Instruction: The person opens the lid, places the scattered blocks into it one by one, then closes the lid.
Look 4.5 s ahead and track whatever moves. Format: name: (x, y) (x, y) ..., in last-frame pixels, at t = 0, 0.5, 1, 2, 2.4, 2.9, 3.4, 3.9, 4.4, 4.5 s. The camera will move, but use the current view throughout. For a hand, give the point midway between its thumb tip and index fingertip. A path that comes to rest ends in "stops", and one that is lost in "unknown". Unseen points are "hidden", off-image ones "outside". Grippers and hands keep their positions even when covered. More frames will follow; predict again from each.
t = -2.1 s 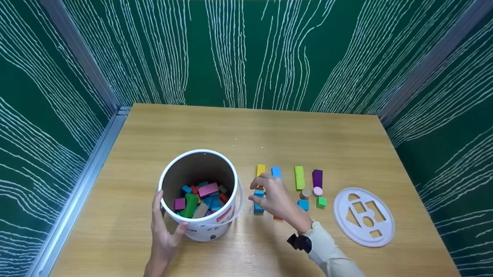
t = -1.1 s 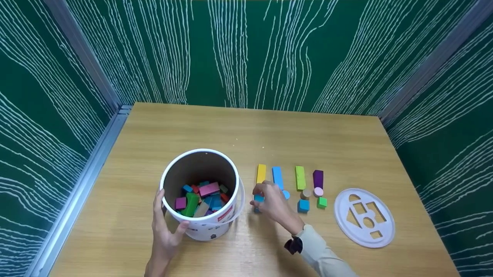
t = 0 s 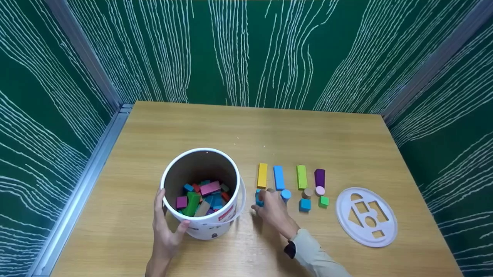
teal arch block: (260, 199) (260, 199) (260, 198) (258, 197) (259, 197) (261, 195) (263, 193) (266, 188) (267, 185) (268, 183)
right hand: (264, 202) (265, 203) (268, 201) (271, 201) (270, 198) (271, 194) (273, 192) (274, 187) (274, 183) (275, 182)

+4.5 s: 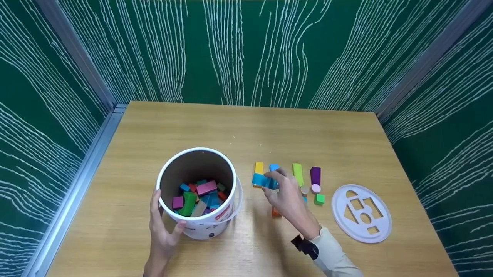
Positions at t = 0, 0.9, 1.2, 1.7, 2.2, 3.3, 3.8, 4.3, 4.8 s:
teal arch block: (264, 182) (260, 172) (257, 169) (245, 170) (232, 174) (215, 183) (212, 186) (211, 189) (212, 190)
right hand: (271, 181) (269, 172) (267, 171) (255, 172) (242, 176) (223, 182) (221, 185) (219, 187) (217, 188)

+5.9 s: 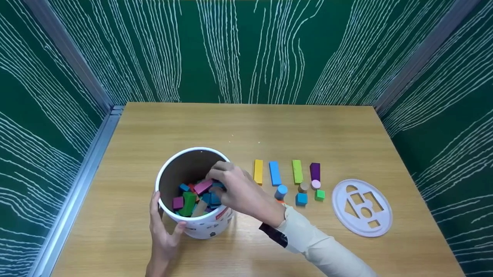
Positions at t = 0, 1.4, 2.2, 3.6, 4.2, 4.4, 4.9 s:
orange block: (280, 202) (280, 202) (280, 202) (280, 202) (275, 206) (274, 206) (275, 211)
right hand: (218, 184) (260, 183) (273, 192) (283, 204) (282, 205) (282, 205) (285, 210)

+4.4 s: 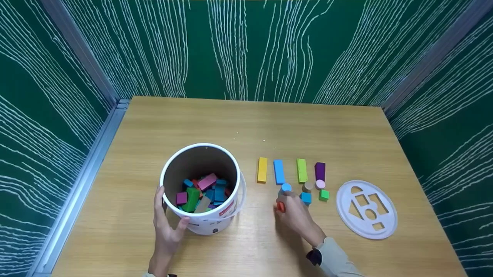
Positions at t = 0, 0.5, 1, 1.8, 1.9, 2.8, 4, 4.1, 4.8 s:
orange block: (280, 206) (281, 211) (280, 214) (280, 211) (280, 211) (279, 203) (269, 179) (267, 177) (254, 171)
right hand: (286, 204) (288, 209) (286, 212) (284, 211) (285, 211) (284, 204) (273, 179) (272, 178) (259, 171)

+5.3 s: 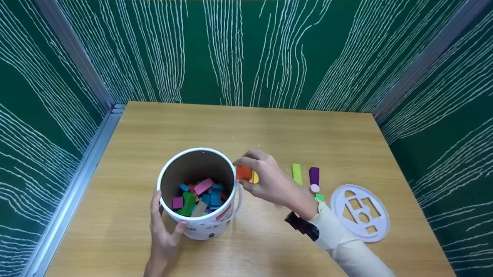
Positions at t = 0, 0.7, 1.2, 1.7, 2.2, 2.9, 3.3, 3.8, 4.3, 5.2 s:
orange block: (243, 172) (227, 174) (216, 178) (213, 179) (211, 182) hidden hidden (224, 196) stops
right hand: (246, 174) (233, 176) (223, 182) (222, 182) (220, 184) (219, 185) (221, 185) (233, 180) (245, 182) (266, 183)

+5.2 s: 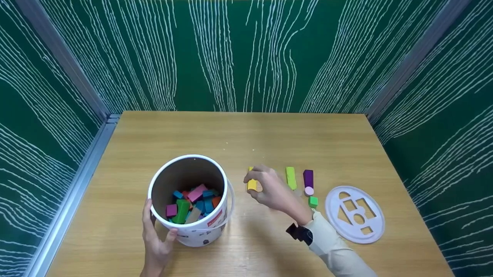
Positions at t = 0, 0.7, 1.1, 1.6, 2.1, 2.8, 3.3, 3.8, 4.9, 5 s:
blue cylinder block: (274, 196) (274, 196) (274, 196) (274, 196) (274, 199) (274, 200) (273, 195) (272, 189) (259, 182) (258, 181)
right hand: (257, 187) (268, 191) (275, 193) (279, 193) (281, 195) (282, 196) (280, 192) (280, 187) (267, 179) (266, 178)

